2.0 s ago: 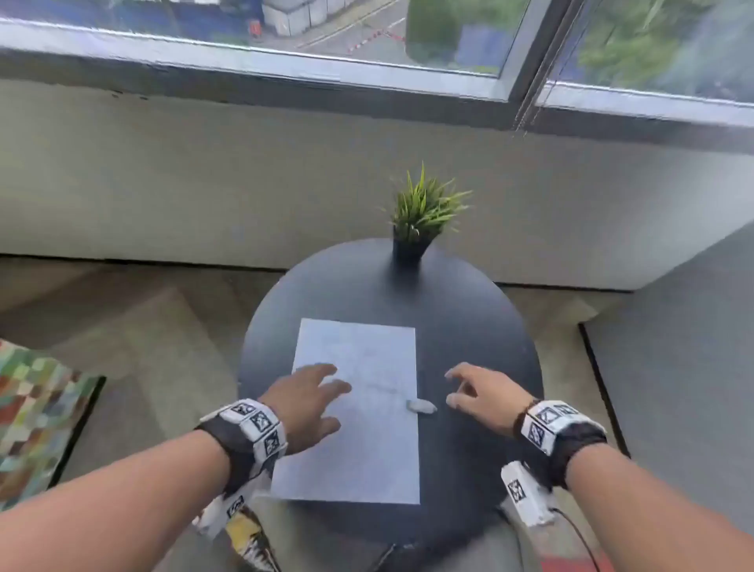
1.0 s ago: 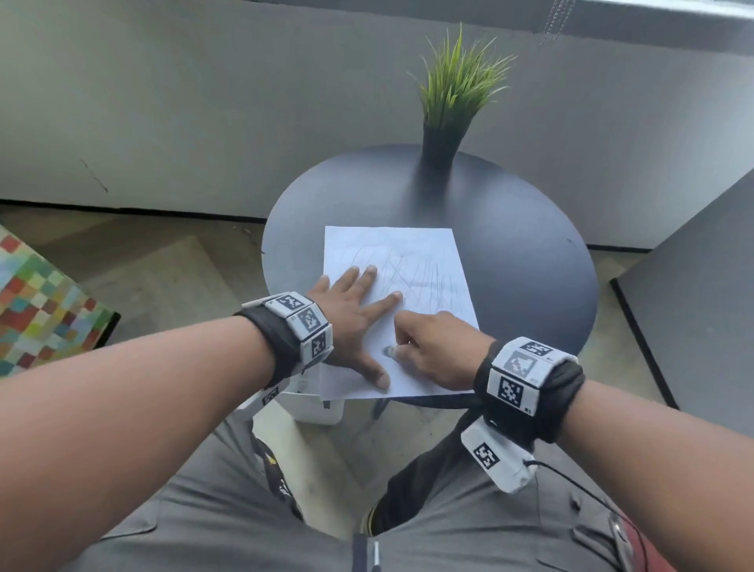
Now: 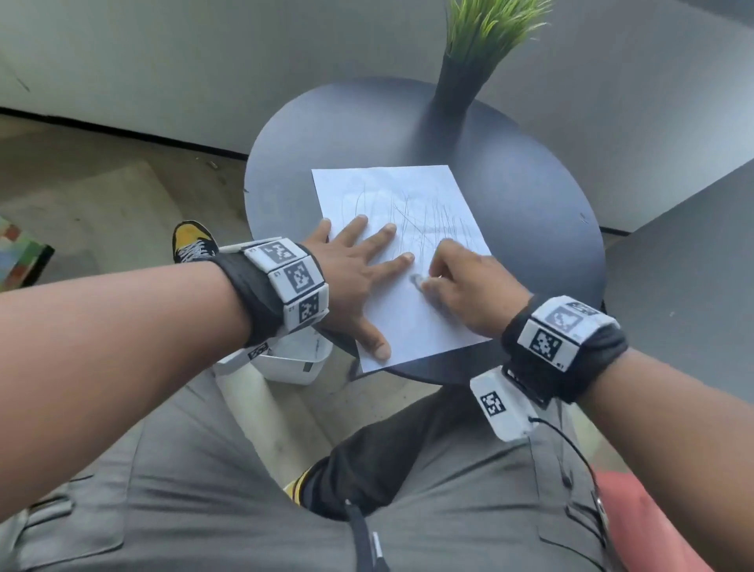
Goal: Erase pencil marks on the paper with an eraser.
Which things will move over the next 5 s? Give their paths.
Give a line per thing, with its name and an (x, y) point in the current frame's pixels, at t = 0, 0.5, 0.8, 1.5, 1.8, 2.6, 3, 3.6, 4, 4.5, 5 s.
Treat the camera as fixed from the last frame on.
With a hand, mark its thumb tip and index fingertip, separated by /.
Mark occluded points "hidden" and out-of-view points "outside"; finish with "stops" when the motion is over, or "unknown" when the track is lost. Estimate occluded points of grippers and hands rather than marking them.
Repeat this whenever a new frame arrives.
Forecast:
white paper sheet with pencil scribbles: (404, 258) (409, 254) (409, 257) (410, 256) (417, 250) (418, 253) (418, 251) (417, 252) (417, 250) (417, 253) (401, 275)
small white eraser: (419, 281) (382, 325) (382, 324) (407, 310) (430, 289) (397, 309) (421, 308) (409, 327) (398, 343) (468, 285) (451, 290)
left hand: (392, 353)/(409, 249) (393, 358)/(411, 248) (391, 360)/(411, 249) (393, 356)/(409, 246) (394, 356)/(400, 247) (394, 360)/(403, 243) (397, 363)/(419, 258) stops
right hand: (416, 276)/(438, 280) (388, 328)/(401, 316) (388, 325)/(401, 313) (406, 308)/(427, 308) (425, 283)/(441, 288) (395, 305)/(409, 305) (417, 309)/(432, 309) (413, 321)/(428, 322) (402, 338)/(416, 337) (467, 280)/(479, 284) (450, 292)/(465, 287)

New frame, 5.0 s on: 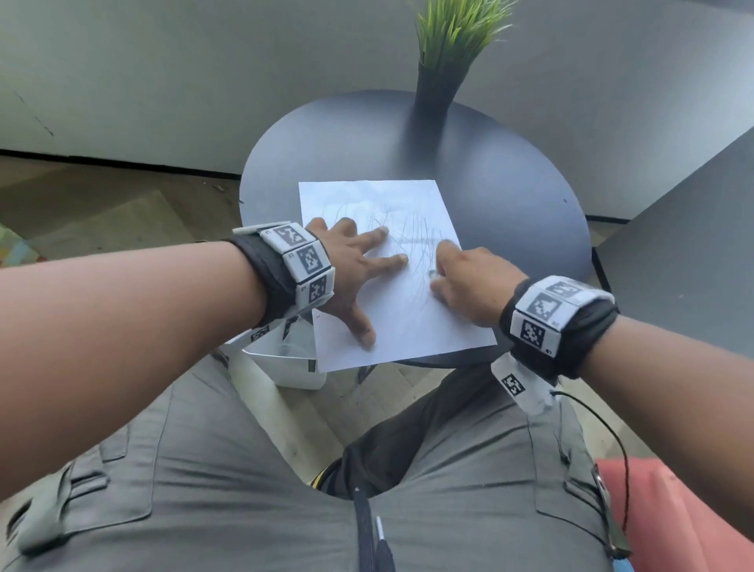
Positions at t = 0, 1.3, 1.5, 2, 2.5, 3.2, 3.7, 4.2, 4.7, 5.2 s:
small white eraser: (434, 276) (432, 272) (431, 271) (445, 269) (416, 317) (422, 303) (399, 331) (442, 290) (441, 304) (458, 281)
left hand: (380, 344)/(406, 253) (377, 345)/(413, 251) (380, 345)/(412, 249) (391, 343)/(415, 247) (398, 350)/(430, 254) (399, 352)/(430, 254) (399, 352)/(430, 252) (401, 352)/(437, 261) (399, 352)/(438, 260) (401, 347)/(428, 271)
right hand: (433, 278)/(448, 273) (413, 328)/(398, 312) (437, 278)/(442, 270) (448, 268)/(457, 265) (421, 310)/(433, 308) (420, 301)/(430, 297) (399, 330)/(404, 327) (439, 290)/(442, 288) (440, 301)/(443, 298) (453, 280)/(463, 279)

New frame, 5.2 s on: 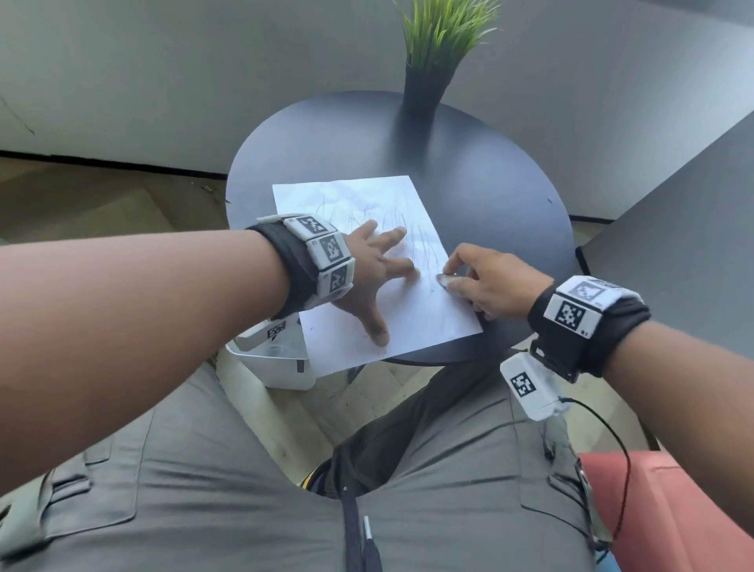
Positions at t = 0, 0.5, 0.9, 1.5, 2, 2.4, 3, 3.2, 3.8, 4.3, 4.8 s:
white paper sheet with pencil scribbles: (366, 265) (358, 265) (359, 264) (359, 260) (358, 259) (358, 258) stops
small white eraser: (444, 280) (405, 309) (422, 272) (421, 284) (414, 319) (426, 298) (428, 287) (422, 302) (425, 298) (399, 342) (428, 284)
left hand: (387, 346)/(414, 270) (368, 353)/(408, 255) (371, 349)/(414, 255) (375, 344)/(412, 248) (376, 345)/(424, 260) (371, 344)/(422, 260) (391, 348)/(433, 263) (392, 348)/(433, 263) (386, 347)/(430, 262) stops
right hand: (439, 279)/(449, 278) (403, 303)/(416, 300) (422, 271)/(428, 268) (419, 283)/(430, 281) (414, 319)/(425, 315) (425, 300)/(433, 294) (428, 290)/(434, 283) (424, 302)/(429, 297) (423, 299)/(434, 298) (402, 343)/(412, 338) (429, 289)/(437, 285)

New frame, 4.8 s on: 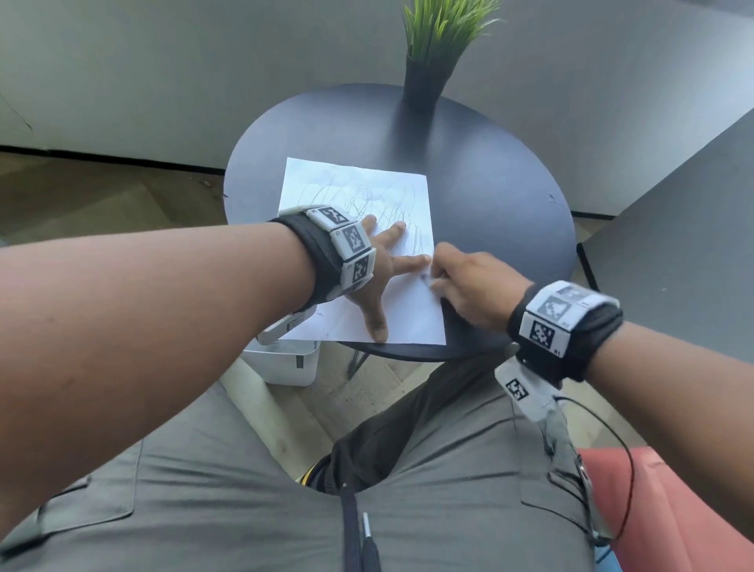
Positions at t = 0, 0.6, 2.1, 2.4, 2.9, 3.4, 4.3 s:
white paper sheet with pencil scribbles: (355, 248) (342, 281) (339, 286) (340, 286) (340, 285) (356, 297) (356, 295)
small white eraser: (428, 280) (407, 318) (406, 268) (406, 266) (411, 282) (426, 263) (383, 320)
left hand: (382, 343)/(427, 254) (386, 341)/(396, 249) (383, 352)/(395, 250) (386, 353)/(396, 249) (386, 351)/(396, 250) (397, 345)/(397, 250) (377, 350)/(390, 251)
right hand: (428, 284)/(437, 280) (407, 317)/(417, 315) (409, 274)/(420, 267) (410, 273)/(420, 268) (412, 283)/(427, 280) (428, 262)/(443, 265) (395, 330)/(397, 319)

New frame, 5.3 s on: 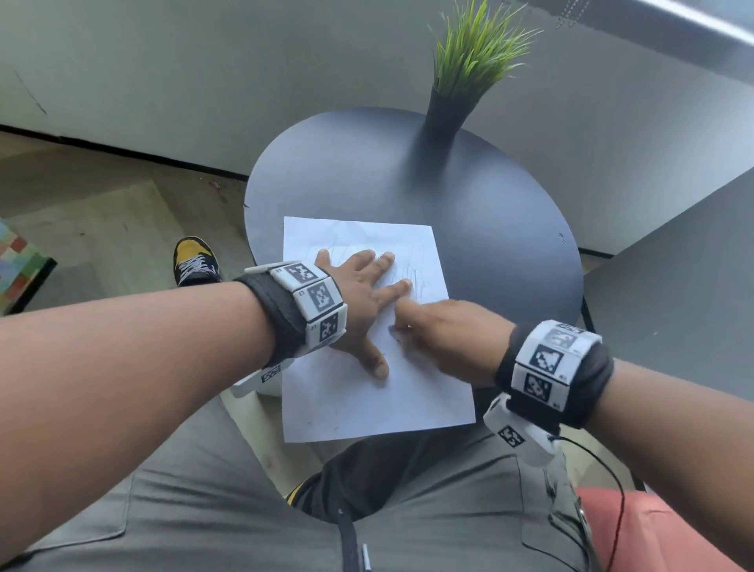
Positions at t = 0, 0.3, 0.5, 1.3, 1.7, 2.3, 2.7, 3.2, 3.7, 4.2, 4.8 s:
white paper sheet with pencil scribbles: (368, 318) (368, 320) (368, 320) (367, 321) (368, 321) (373, 318) (376, 313) (377, 313) (388, 302) stops
small white eraser: (396, 333) (400, 333) (426, 285) hidden hidden (436, 294) (399, 324) (420, 286) (431, 279) (391, 353) (396, 341)
right hand: (405, 341)/(407, 325) (409, 338)/(410, 319) (429, 287)/(443, 284) (414, 307)/(416, 294) (426, 299)/(431, 291) (433, 293)/(449, 295) (404, 326)/(412, 313) (422, 288)/(431, 281) (433, 277)/(444, 280) (405, 353)/(408, 347) (421, 335)/(428, 325)

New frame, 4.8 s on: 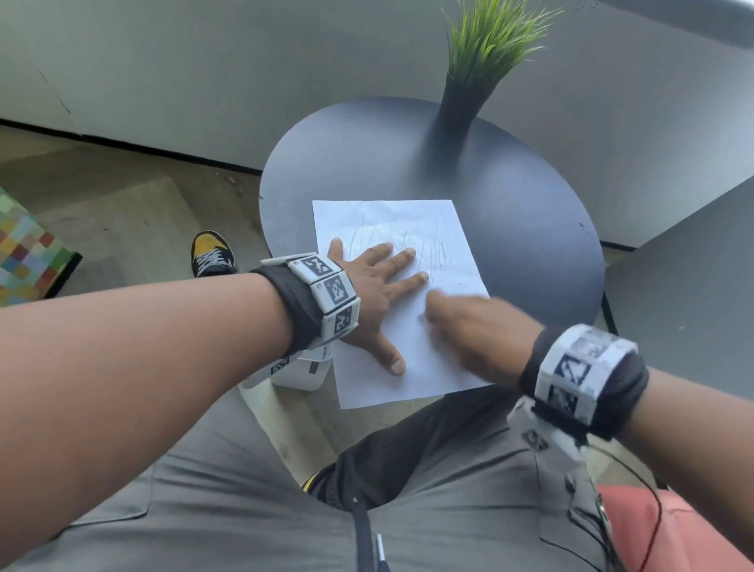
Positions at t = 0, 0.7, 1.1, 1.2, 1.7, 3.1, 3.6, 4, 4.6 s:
white paper sheet with pencil scribbles: (405, 291) (404, 293) (383, 316) (379, 320) (376, 329) (377, 327) (379, 327) (381, 327) (388, 322)
small white eraser: (410, 332) (415, 320) (445, 306) (443, 312) (417, 307) (442, 285) (432, 309) (449, 301) (466, 320)
left hand: (406, 369)/(422, 268) (404, 371)/(421, 269) (421, 331)/(418, 271) (415, 338)/(422, 252) (400, 358)/(425, 257) (400, 356)/(429, 258) (402, 356)/(432, 257) (407, 355)/(431, 256) (415, 348)/(435, 253)
right hand: (436, 326)/(443, 317) (421, 318)/(430, 311) (442, 305)/(454, 301) (437, 310)/(452, 306) (421, 308)/(425, 299) (448, 286)/(442, 283) (439, 308)/(429, 304) (453, 301)/(449, 298) (469, 318)/(467, 317)

